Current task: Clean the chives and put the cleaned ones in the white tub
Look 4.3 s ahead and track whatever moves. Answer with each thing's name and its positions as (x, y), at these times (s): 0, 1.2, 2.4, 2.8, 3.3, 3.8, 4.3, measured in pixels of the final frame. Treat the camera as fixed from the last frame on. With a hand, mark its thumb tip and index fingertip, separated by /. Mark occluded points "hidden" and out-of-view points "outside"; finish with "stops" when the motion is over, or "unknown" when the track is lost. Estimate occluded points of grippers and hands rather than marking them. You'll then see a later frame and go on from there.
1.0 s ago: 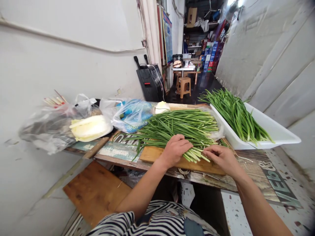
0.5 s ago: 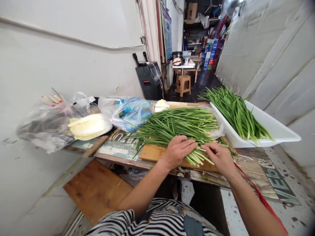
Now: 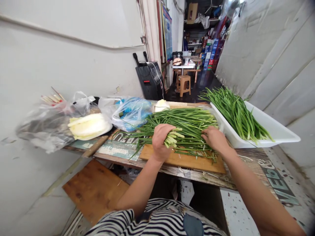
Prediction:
thick bunch of green chives: (160, 138) (173, 139) (175, 141) (175, 142) (171, 138) (174, 140) (174, 140)
left hand: (174, 134)/(176, 130) (182, 140)/(189, 134) (188, 145)/(194, 140) (187, 145)/(193, 140) (180, 140)/(188, 134) (185, 145)/(194, 138) (186, 146)/(194, 140)
right hand: (204, 134)/(203, 136) (212, 136)/(210, 136) (220, 132)/(213, 134) (207, 142)/(202, 144) (212, 139)/(210, 140) (204, 140)/(199, 140) (202, 141)/(198, 141)

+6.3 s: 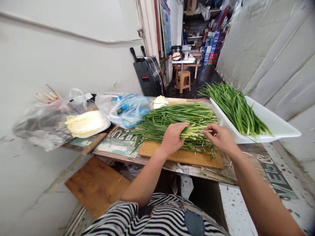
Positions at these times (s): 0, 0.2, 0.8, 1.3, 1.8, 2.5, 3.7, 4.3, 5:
left hand: (182, 136)/(190, 126) (184, 137)/(192, 129) (186, 141)/(190, 137) (186, 137)/(183, 139) (186, 137)/(183, 139) (181, 131)/(186, 124) (184, 133)/(190, 130) (186, 134)/(186, 134) (184, 137)/(188, 135)
right hand: (206, 132)/(205, 132) (202, 134)/(201, 133) (201, 138)/(200, 139) (204, 134)/(202, 133) (197, 133)/(199, 135) (205, 127)/(204, 128) (197, 134)/(196, 135) (203, 138)/(202, 134) (201, 134)/(202, 140)

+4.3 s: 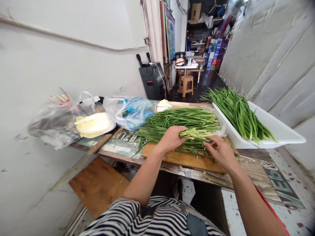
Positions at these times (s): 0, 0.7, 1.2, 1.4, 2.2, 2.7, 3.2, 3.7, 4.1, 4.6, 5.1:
thick bunch of green chives: (173, 136) (174, 138) (175, 138) (175, 137) (153, 89) (158, 29) (297, 29) (243, 120) (249, 122) hidden hidden
left hand: (188, 137)/(188, 138) (186, 140)/(190, 138) (186, 140)/(191, 137) (186, 141)/(191, 137) (151, 57)/(151, 64) outside (310, 25)/outside (246, 129)/(255, 130) (251, 118)/(262, 110) (186, 152)/(185, 150) (185, 137)/(187, 134)
right hand: (205, 141)/(204, 137) (203, 137)/(203, 143) (205, 139)/(204, 139) (202, 142)/(202, 144) (185, 142)/(184, 132) (195, 137)/(191, 140) (229, 155)/(220, 143) (250, 174)/(246, 161) (230, 162)/(225, 156) (207, 133)/(206, 134) (207, 138)/(205, 136)

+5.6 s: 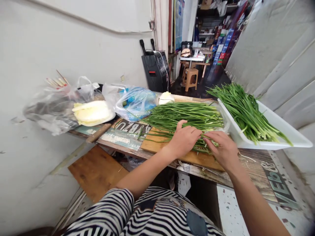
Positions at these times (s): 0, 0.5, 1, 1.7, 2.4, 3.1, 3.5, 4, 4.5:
thin bunch of green chives: (181, 138) (176, 137) (169, 137) (165, 130) (168, 131) (173, 128) (169, 122) (178, 131) (177, 132)
left hand: (199, 135)/(199, 136) (196, 138)/(197, 136) (189, 134)/(188, 135) (180, 126)/(182, 125) (184, 128)/(187, 127) (191, 127)/(191, 129) (182, 118)/(186, 116) (195, 129)/(196, 126) (193, 130)/(191, 132)
right hand: (205, 139)/(202, 136) (199, 136)/(199, 137) (214, 129)/(213, 130) (195, 138)/(194, 135) (206, 128)/(205, 130) (207, 131)/(206, 127) (211, 128)/(210, 130) (210, 131)/(209, 133) (216, 126)/(213, 130)

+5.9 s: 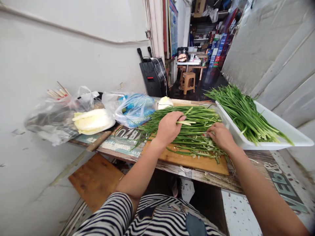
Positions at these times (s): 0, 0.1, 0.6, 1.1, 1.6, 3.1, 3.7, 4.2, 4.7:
thin bunch of green chives: (167, 125) (169, 127) (178, 133) (177, 134) (176, 133) (172, 128) (173, 128) (177, 132) (171, 128)
left hand: (183, 117)/(184, 118) (185, 121)/(187, 121) (198, 133)/(200, 133) (196, 134)/(200, 136) (192, 134)/(194, 134) (189, 123)/(192, 122) (190, 124)/(192, 126) (190, 132)/(195, 135) (185, 124)/(188, 126)
right hand: (208, 132)/(208, 134) (209, 131)/(208, 132) (209, 129)/(209, 126) (203, 135)/(201, 134) (211, 138)/(209, 139) (209, 132)/(207, 134) (204, 129)/(203, 131) (205, 132)/(203, 135) (206, 126)/(206, 128)

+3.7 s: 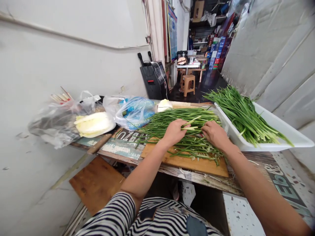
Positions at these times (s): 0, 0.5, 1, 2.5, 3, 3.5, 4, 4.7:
thin bunch of green chives: (171, 130) (176, 134) (169, 130) (171, 128) (169, 126) (169, 126) (172, 129) (174, 132)
left hand: (189, 126)/(191, 127) (189, 134)/(193, 137) (183, 126)/(186, 128) (192, 125)/(191, 127) (188, 121)/(187, 122) (185, 120)/(186, 123) (191, 124)/(191, 125) (188, 131)/(188, 134)
right hand: (202, 130)/(202, 132) (204, 134)/(201, 137) (205, 127)/(205, 130) (189, 130)/(189, 130) (203, 130)/(199, 129) (208, 129)/(207, 129) (203, 126)/(205, 128) (209, 130)/(207, 131)

